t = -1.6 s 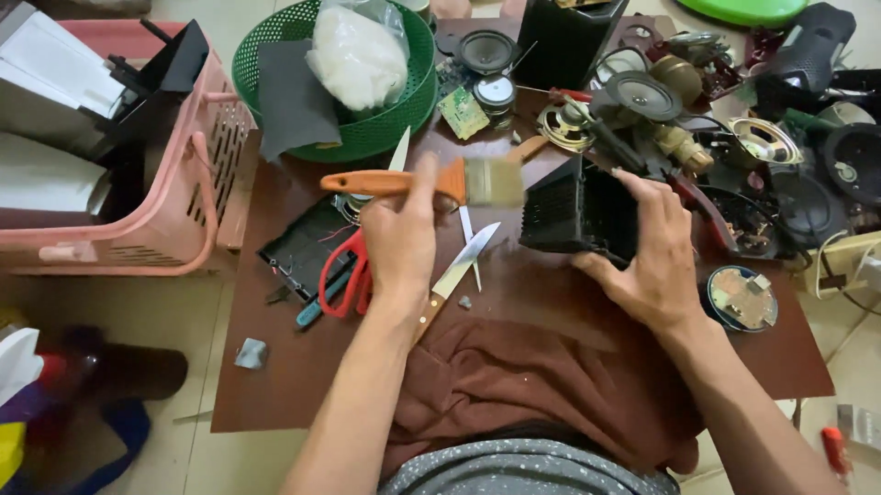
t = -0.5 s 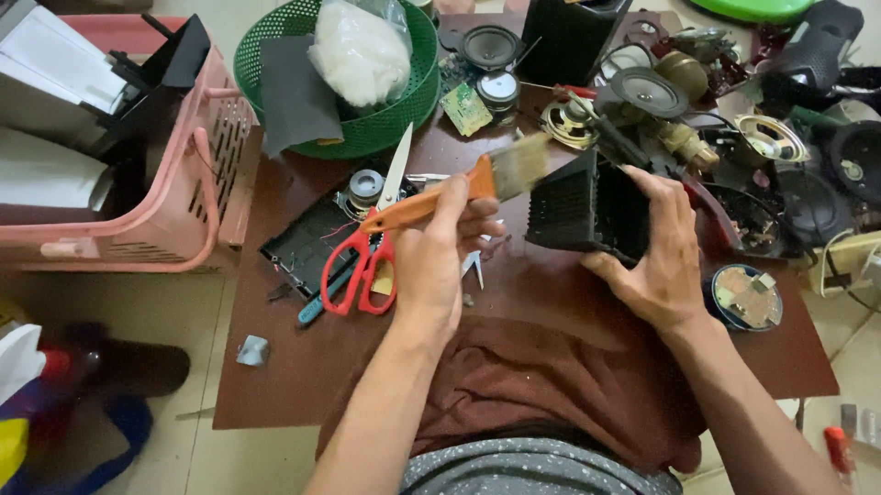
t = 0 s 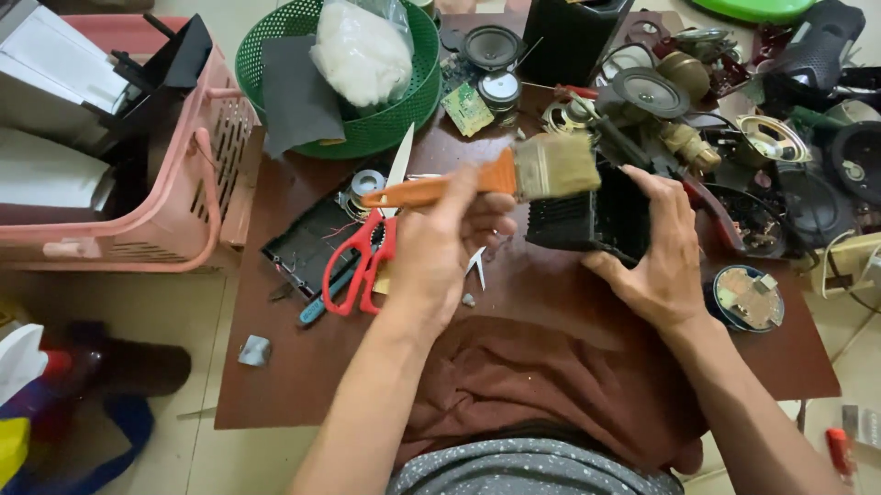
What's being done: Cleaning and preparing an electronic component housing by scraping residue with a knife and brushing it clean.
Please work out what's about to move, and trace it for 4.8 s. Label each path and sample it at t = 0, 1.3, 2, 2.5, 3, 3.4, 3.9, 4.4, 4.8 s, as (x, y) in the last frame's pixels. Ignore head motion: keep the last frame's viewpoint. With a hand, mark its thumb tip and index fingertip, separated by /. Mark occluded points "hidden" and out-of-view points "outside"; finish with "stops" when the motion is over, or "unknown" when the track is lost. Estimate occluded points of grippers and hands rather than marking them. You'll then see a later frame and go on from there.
orange-handled paintbrush: (489, 179) (442, 213) (462, 209) (432, 177) (433, 196) (452, 192) stops
black plastic housing: (589, 209) (598, 198) (601, 199) (585, 211) (570, 226) stops
wooden-handled knife: (471, 263) (471, 263) (471, 263) (471, 263) (471, 263) (471, 263) (454, 283) (489, 275) (484, 277)
left hand: (471, 169)/(480, 188) (444, 199)/(463, 220) (455, 193)/(475, 220) (451, 175)/(446, 157) (464, 241)/(408, 204) (445, 290)/(431, 263) (476, 240)/(481, 256) (507, 213)/(508, 236) (501, 220)/(502, 230)
right hand: (571, 260)/(626, 167) (579, 250)/(643, 157) (570, 250)/(645, 159) (560, 262)/(632, 163) (558, 265)/(587, 180) (545, 229)/(574, 160) (540, 205)/(562, 187) stops

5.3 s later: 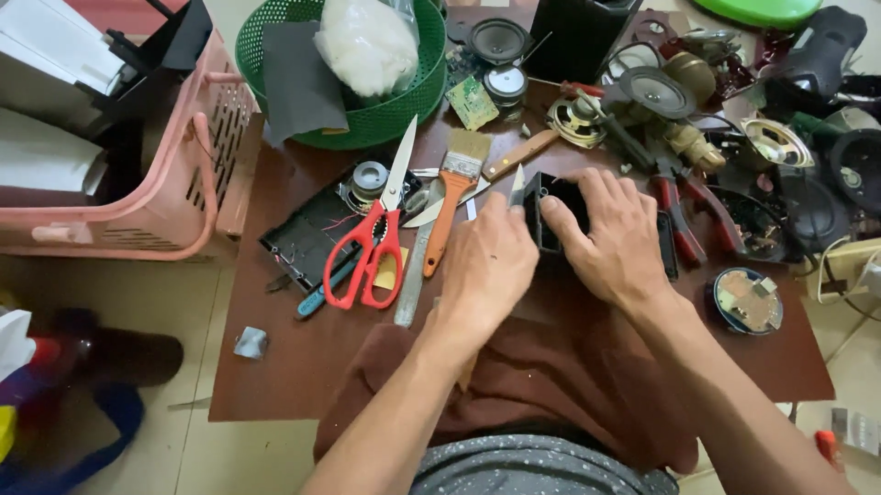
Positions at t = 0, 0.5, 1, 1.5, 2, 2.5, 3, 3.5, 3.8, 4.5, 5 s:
wooden-handled knife: (491, 272) (494, 270) (498, 268) (487, 270) (465, 250) (481, 255) (486, 262) stops
left hand: (511, 211)/(512, 227) (511, 210)/(513, 227) (521, 207)/(522, 223) (510, 216)/(508, 231) (485, 191)/(482, 208) (506, 190)/(506, 204) (507, 199)/(505, 223) (512, 195)/(516, 216) (516, 192)/(520, 218) (519, 194)/(522, 219) (512, 203)/(513, 225)

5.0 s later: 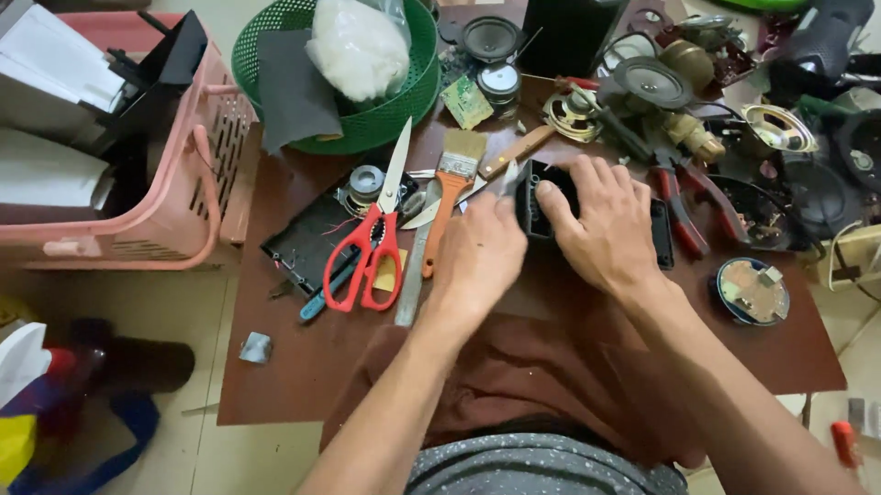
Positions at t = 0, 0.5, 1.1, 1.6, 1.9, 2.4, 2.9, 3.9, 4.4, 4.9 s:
orange-handled paintbrush: (450, 188) (450, 188) (450, 188) (450, 188) (450, 188) (450, 188) (453, 192) (487, 207) (456, 204) (462, 218)
black plastic housing: (577, 210) (578, 210) (578, 209) (577, 210) (577, 210) (574, 207) (574, 207) (569, 208) (602, 173) (559, 195)
wooden-handled knife: (482, 261) (472, 264) (483, 257) (483, 256) (476, 257) (456, 275) (462, 265) stops
left hand: (503, 203)/(508, 224) (498, 205)/(499, 226) (509, 193)/(512, 218) (511, 190)/(513, 215) (501, 201)/(507, 223) (486, 226)/(482, 250) (450, 241)/(432, 216) (468, 236)/(473, 233) (440, 238)/(446, 242) (444, 247)/(439, 251)
right hand: (540, 186)/(557, 175) (540, 186)/(560, 179) (541, 186)/(560, 178) (540, 187)/(560, 177) (541, 187)/(559, 177) (548, 185)/(564, 170) (585, 177)/(585, 166) (576, 182)/(570, 171) (645, 164)/(653, 140) (555, 245)/(597, 180)

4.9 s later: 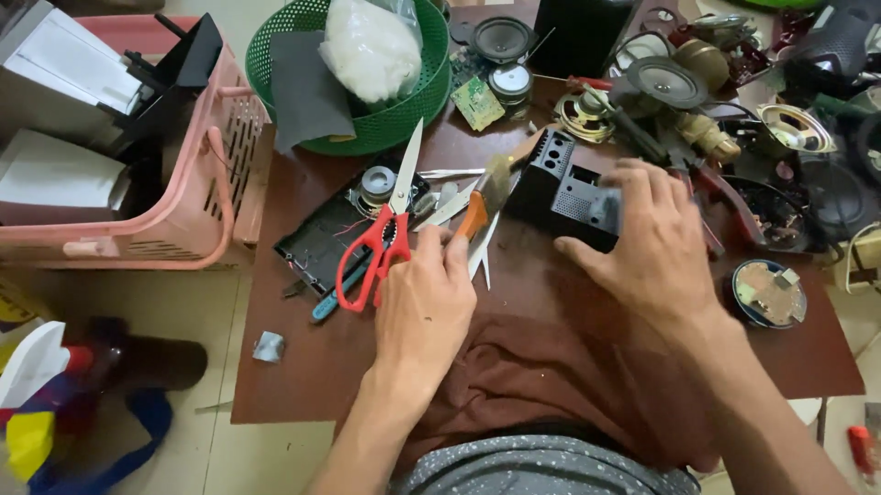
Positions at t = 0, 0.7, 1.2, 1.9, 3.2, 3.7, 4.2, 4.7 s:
orange-handled paintbrush: (475, 214) (534, 184) (547, 170) (530, 173) (471, 168) (494, 175) (533, 185) (495, 183)
black plastic housing: (573, 193) (589, 188) (617, 178) (592, 182) (620, 190) (611, 193) (615, 189) (615, 176)
left hand: (457, 244)/(452, 248) (520, 220)/(523, 215) (512, 203)/(534, 201) (516, 208)/(518, 177) (465, 211)/(457, 177) (484, 212)/(482, 182) (508, 215)/(508, 191) (477, 205)/(485, 180)
right hand: (569, 243)/(613, 177) (621, 183)/(586, 201) (643, 164)/(603, 177) (621, 162)/(584, 187) (669, 157)/(599, 173) (659, 158)/(594, 179) (652, 159)/(601, 185) (653, 157)/(615, 173)

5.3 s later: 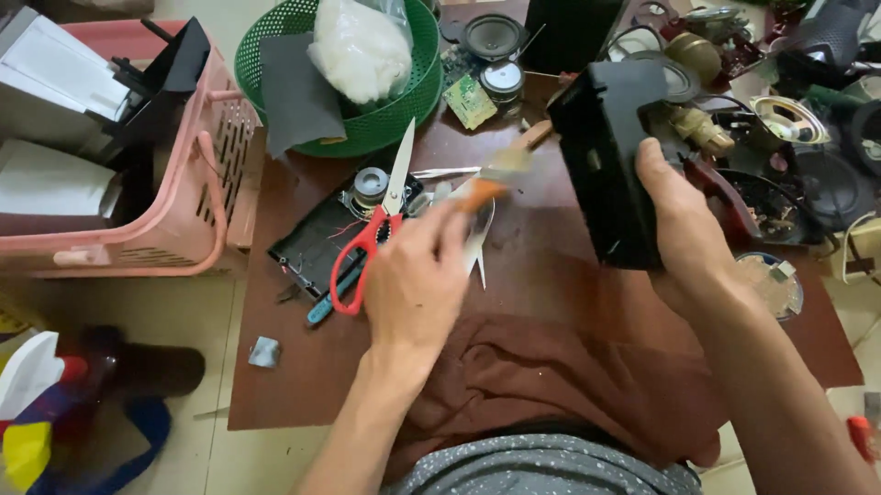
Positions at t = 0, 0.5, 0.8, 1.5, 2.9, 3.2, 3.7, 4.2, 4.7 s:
orange-handled paintbrush: (479, 194) (429, 163) stops
black plastic housing: (611, 165) (592, 172) (589, 195) (611, 214) (570, 205) (564, 205) stops
wooden-handled knife: (474, 250) (474, 250) (436, 275) (392, 315) (455, 239) (483, 189) (500, 191) (505, 208) (495, 214)
left hand: (455, 223)/(457, 204) (461, 228)/(449, 207) (462, 261)/(450, 255) (414, 275)/(436, 296) (484, 243)/(491, 210) (559, 186)/(504, 156) (547, 182)/(514, 159) (537, 189)/(512, 196) (528, 186)/(502, 190)
right hand: (657, 146)/(611, 172) (588, 208)/(619, 176) (578, 235)/(618, 188) (509, 242)/(490, 177) (555, 249)/(606, 184) (549, 250)/(597, 182) (545, 250)/(598, 182) stops

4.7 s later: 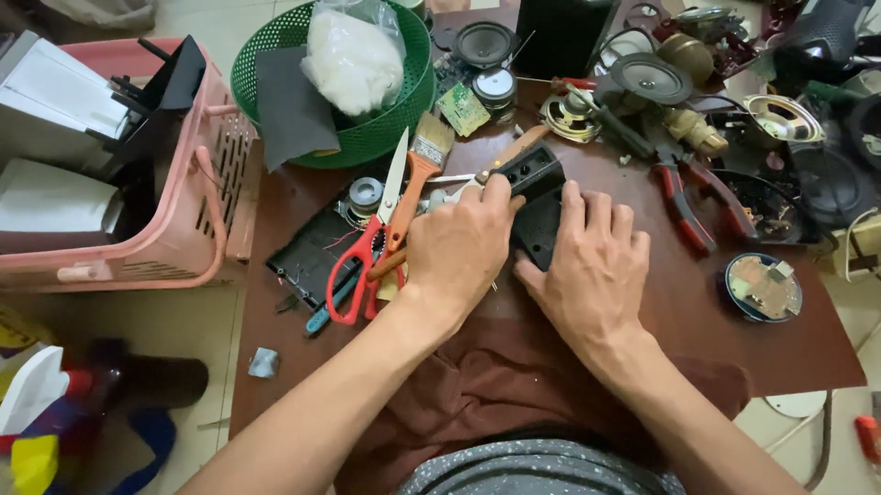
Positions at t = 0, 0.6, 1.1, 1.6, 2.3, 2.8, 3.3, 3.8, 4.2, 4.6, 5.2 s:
black plastic housing: (541, 210) (536, 208) (535, 207) (533, 208) (532, 206) (529, 206) (570, 202) (534, 188) (544, 184) stops
wooden-handled knife: (465, 224) (462, 224) (461, 220) (459, 223) (456, 223) (457, 223) (464, 204) (472, 220) (483, 208) (489, 213) (488, 217)
left hand: (510, 193)/(484, 198) (503, 197)/(483, 204) (505, 196)/(479, 201) (502, 197)/(480, 204) (498, 199)/(476, 200) (495, 204)/(477, 212) (530, 222)/(478, 203) (528, 239)/(500, 212) (546, 225)/(501, 210) (548, 222)/(510, 223) (549, 224)/(509, 221)
right hand: (527, 256)/(576, 182) (523, 252)/(572, 179) (526, 254)/(573, 178) (524, 253)/(571, 179) (520, 250)/(568, 176) (520, 251)/(562, 179) (612, 191)/(605, 162) (559, 238)/(550, 201) (561, 257)/(585, 194) (553, 243)/(577, 205) (552, 240)/(577, 203)

